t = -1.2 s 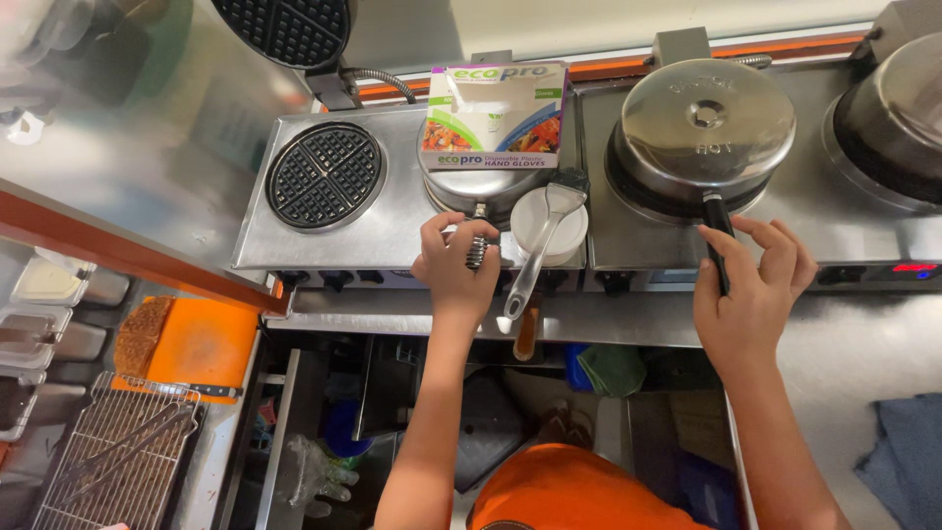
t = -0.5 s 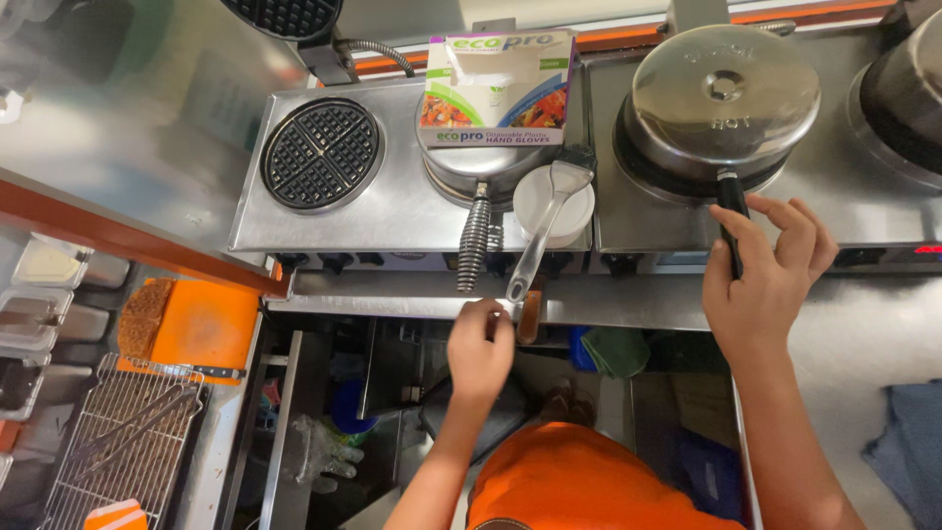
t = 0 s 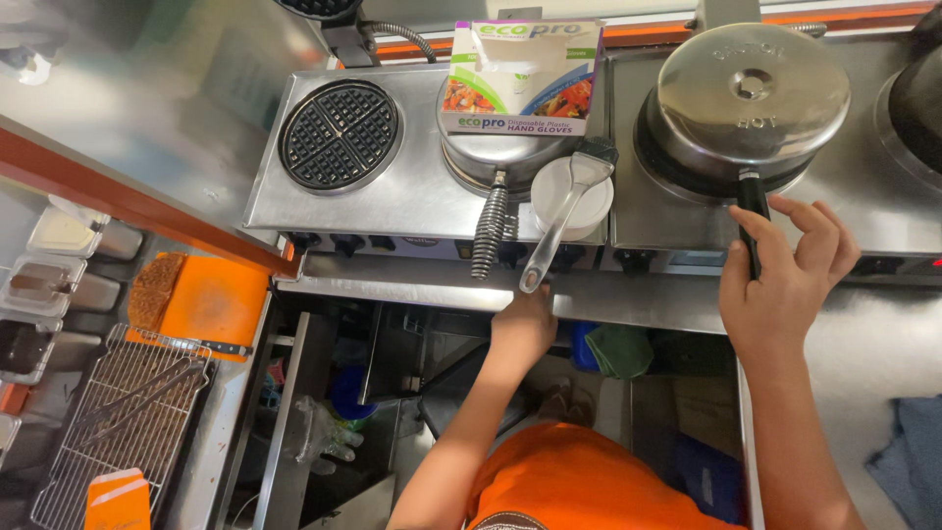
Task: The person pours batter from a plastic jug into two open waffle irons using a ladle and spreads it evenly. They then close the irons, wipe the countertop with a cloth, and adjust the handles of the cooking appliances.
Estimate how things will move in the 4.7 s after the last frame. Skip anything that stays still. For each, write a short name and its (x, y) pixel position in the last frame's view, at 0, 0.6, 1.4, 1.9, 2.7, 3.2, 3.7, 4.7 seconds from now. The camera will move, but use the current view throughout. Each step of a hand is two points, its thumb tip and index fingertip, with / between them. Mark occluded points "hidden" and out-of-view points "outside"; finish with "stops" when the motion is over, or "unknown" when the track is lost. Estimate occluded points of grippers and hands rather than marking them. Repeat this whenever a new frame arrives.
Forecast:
slotted metal spatula with wooden handle: (551, 331) (562, 373) (404, 219) (409, 195) (412, 190) stops
left hand: (549, 309)/(543, 289) (475, 419)/(496, 383) (375, 282)/(372, 239) (358, 239)/(367, 200) (351, 225)/(362, 188) (354, 222)/(365, 185) (353, 224)/(364, 187) (356, 234)/(363, 195)

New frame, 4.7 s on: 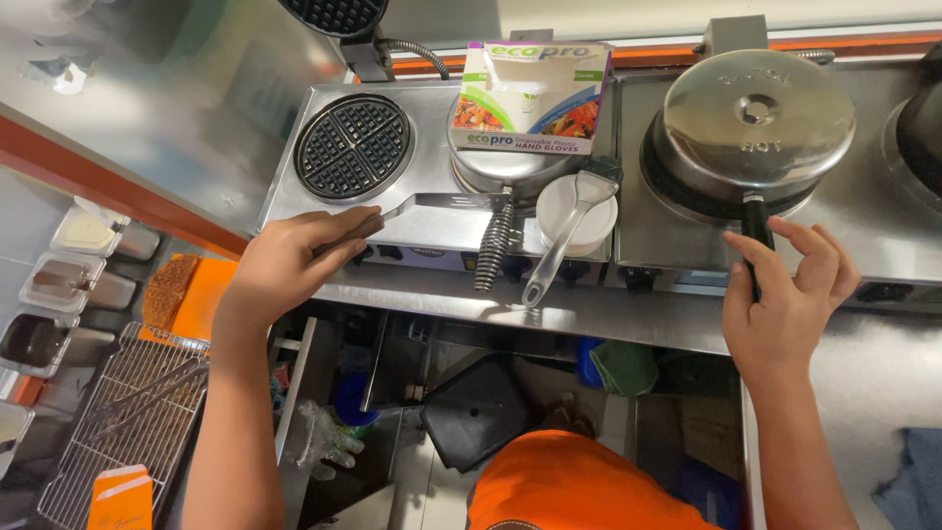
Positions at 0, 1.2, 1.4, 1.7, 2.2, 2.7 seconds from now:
slotted metal spatula with wooden handle: (418, 202) (424, 198) (422, 196) (422, 201) (417, 209) (443, 372)
left hand: (360, 247)/(369, 209) (368, 240)/(376, 203) (365, 239)/(373, 202) (363, 239)/(372, 202) (358, 243)/(368, 210) (372, 390)/(388, 385)

